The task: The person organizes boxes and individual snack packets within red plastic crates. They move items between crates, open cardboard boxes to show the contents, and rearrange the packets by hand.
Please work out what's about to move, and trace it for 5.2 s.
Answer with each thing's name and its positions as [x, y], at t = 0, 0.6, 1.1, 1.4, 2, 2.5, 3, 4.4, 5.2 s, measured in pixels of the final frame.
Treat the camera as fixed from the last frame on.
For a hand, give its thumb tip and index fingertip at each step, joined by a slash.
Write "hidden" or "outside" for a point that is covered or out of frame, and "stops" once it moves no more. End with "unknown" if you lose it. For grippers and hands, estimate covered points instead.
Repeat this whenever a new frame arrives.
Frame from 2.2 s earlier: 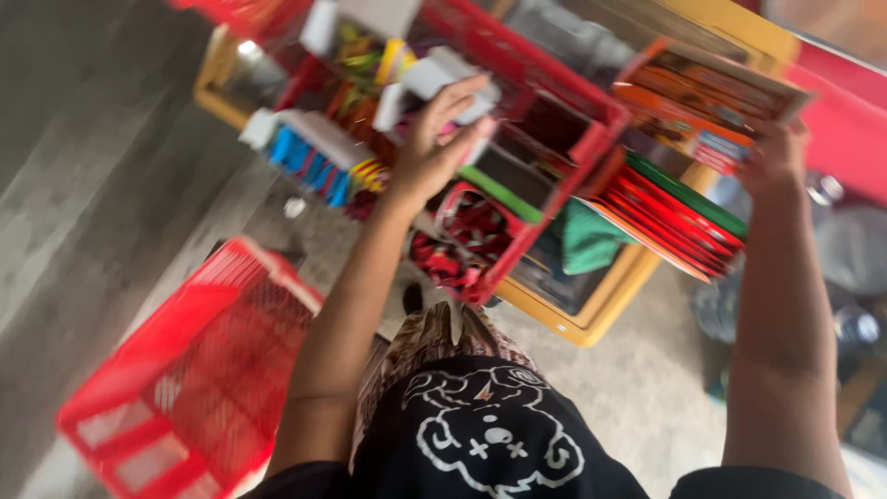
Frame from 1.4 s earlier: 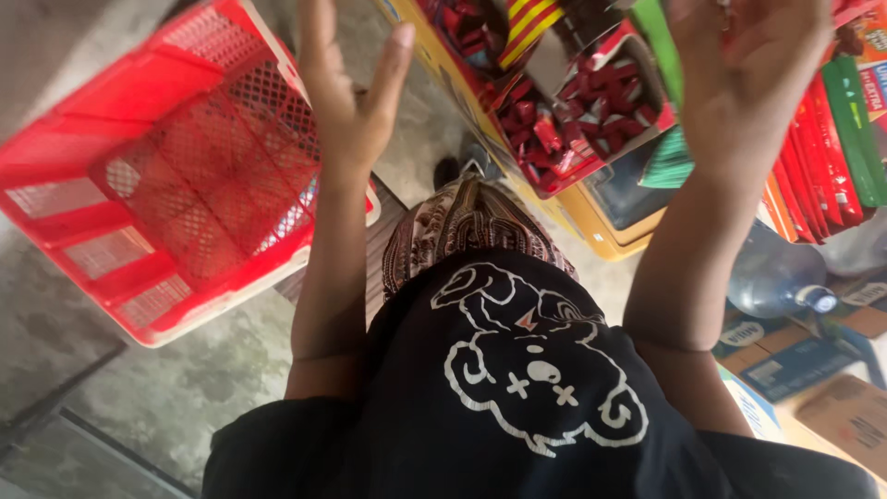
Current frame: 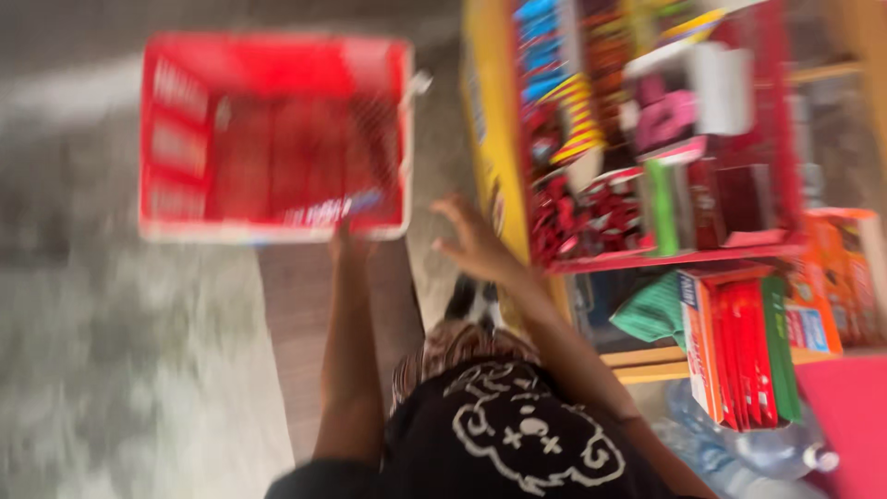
red plastic crate with white rim: [277, 136] [253, 121] outside outside outside outside outside outside outside
left hand: [343, 208]/[352, 214] [316, 234]/[302, 215] [284, 216]/[268, 174] [345, 213]/[335, 172] [664, 343]/[700, 235] [726, 459]/[795, 362] [737, 356]/[745, 299] outside outside
right hand: [436, 243]/[436, 206] [403, 190]/[447, 148] [412, 203]/[480, 139] [480, 228]/[535, 170] [744, 404]/[763, 393] outside/[885, 495] outside outside outside

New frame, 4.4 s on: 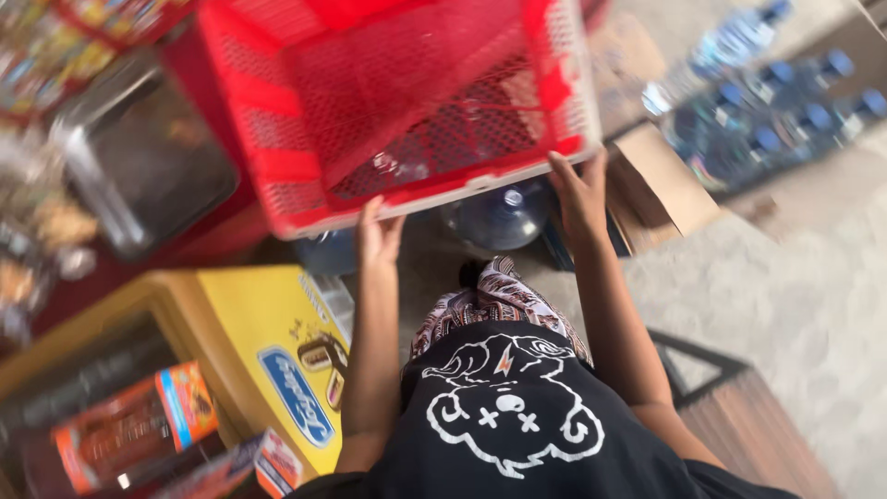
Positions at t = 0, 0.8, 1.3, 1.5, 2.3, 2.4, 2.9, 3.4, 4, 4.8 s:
red plastic crate with white rim: [402, 97] [447, 3] outside outside [454, 29] stops
left hand: [377, 199]/[378, 198] [423, 101]/[429, 99] [409, 120]/[403, 119] [410, 119]/[402, 116] [288, 355]/[243, 386] [281, 421]/[242, 453] outside outside outside outside
right hand: [552, 157]/[577, 132] [522, 32]/[528, 32] outside outside [296, 264]/[279, 224] [293, 323]/[261, 289] [267, 494]/[233, 473] outside/[214, 476] outside outside

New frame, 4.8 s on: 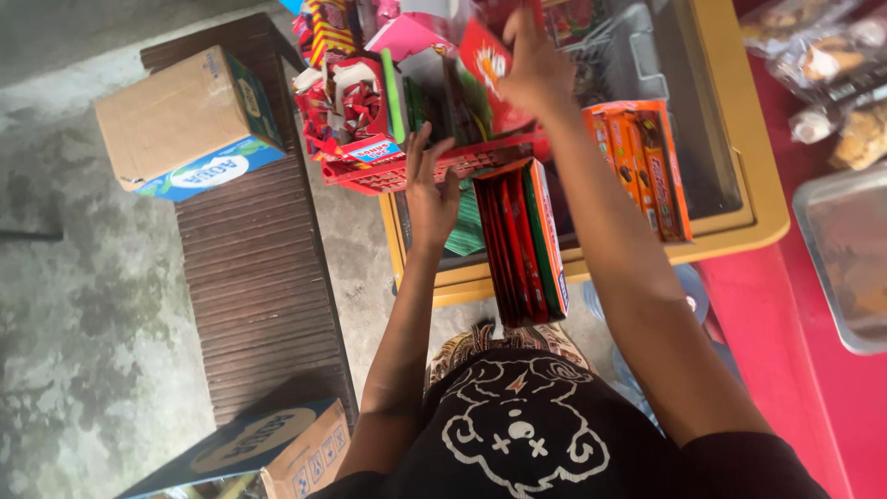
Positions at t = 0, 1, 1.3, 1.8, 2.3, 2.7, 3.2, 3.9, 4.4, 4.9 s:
red plastic crate with white rim: outside outside outside outside outside [879, 414] [844, 392] stops
dark red box of sachets: [496, 72] [827, 497] outside outside outside outside outside outside outside outside
left hand: [451, 171]/[451, 143] [758, 495]/[803, 423] outside [869, 452]/[867, 406] [844, 377]/[884, 364] [833, 326]/[870, 300] outside outside [824, 299]/[822, 244] [606, 187]/[608, 132]
right hand: [508, 80]/[517, 28] outside outside outside outside outside outside outside [848, 302]/outside [605, 177]/[681, 133]

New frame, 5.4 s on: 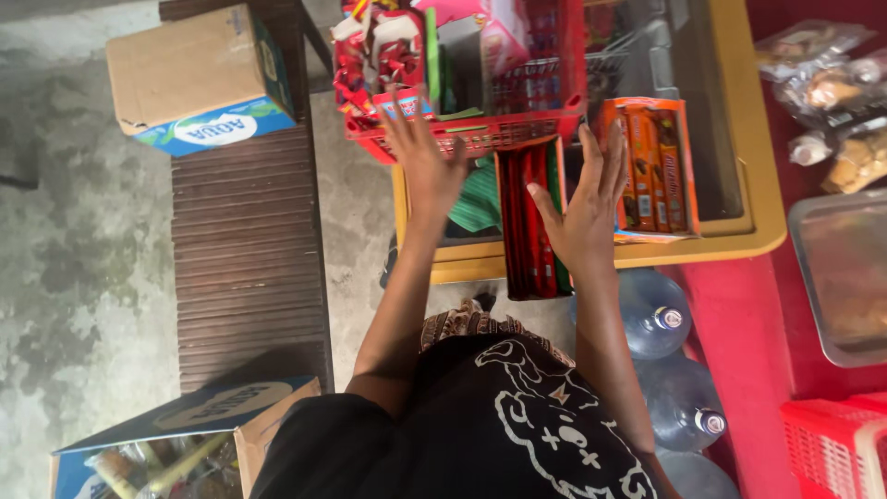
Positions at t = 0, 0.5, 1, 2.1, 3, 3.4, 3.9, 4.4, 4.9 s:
green box of sachets: [452, 67] [452, 67] [466, 58] [755, 231] outside outside outside outside outside
left hand: [466, 137]/[424, 87] [454, 122]/[453, 83] [461, 99]/[466, 100] [763, 267]/[752, 161] outside outside outside outside [864, 361]/outside
right hand: [531, 183]/[590, 126] [503, 191]/[530, 143] [514, 186]/[538, 142] [845, 304]/outside outside outside outside unknown

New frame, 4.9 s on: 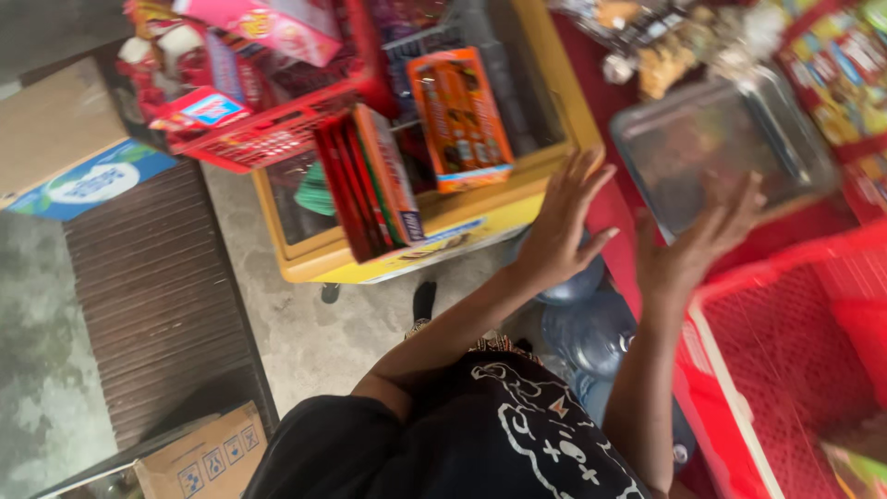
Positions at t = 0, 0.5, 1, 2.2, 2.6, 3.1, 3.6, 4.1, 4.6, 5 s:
red Astor box: [205, 83] [205, 83] [205, 83] outside [441, 138] [676, 260] outside outside outside outside
left hand: [618, 232]/[609, 166] [337, 128]/[287, 84] [243, 86]/[152, 78] [258, 49]/outside [400, 164]/[389, 82] [647, 292]/[673, 178] outside outside outside outside
right hand: [645, 218]/[711, 180] [377, 144]/[388, 86] [325, 152]/[323, 97] [345, 137]/[381, 78] [443, 179]/[517, 100] [656, 307]/[757, 256] outside [833, 494]/outside [831, 481]/outside [822, 470]/[880, 482]

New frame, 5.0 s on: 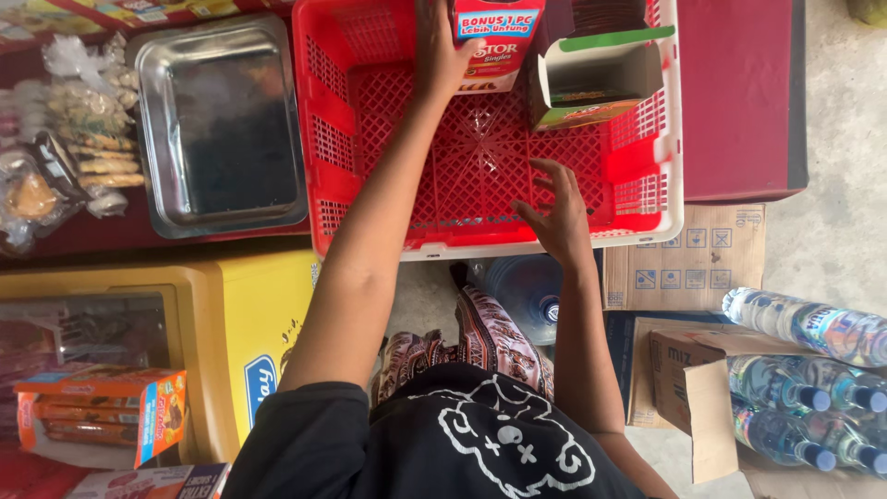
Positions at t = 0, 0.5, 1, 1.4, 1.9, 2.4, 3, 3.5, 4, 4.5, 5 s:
left hand: [483, 36]/outside [483, 72]/[454, 44] [486, 71]/[447, 22] [486, 81]/[455, 18] [492, 79]/[469, 28] [491, 82]/[433, 22] [174, 365]/[64, 405] outside outside outside outside
right hand: [513, 205]/[533, 161] [495, 195]/[511, 149] [501, 194]/[519, 151] [500, 184]/[518, 141] [501, 183]/[519, 138] [495, 175]/[520, 125] [209, 297]/[200, 222] outside outside outside outside

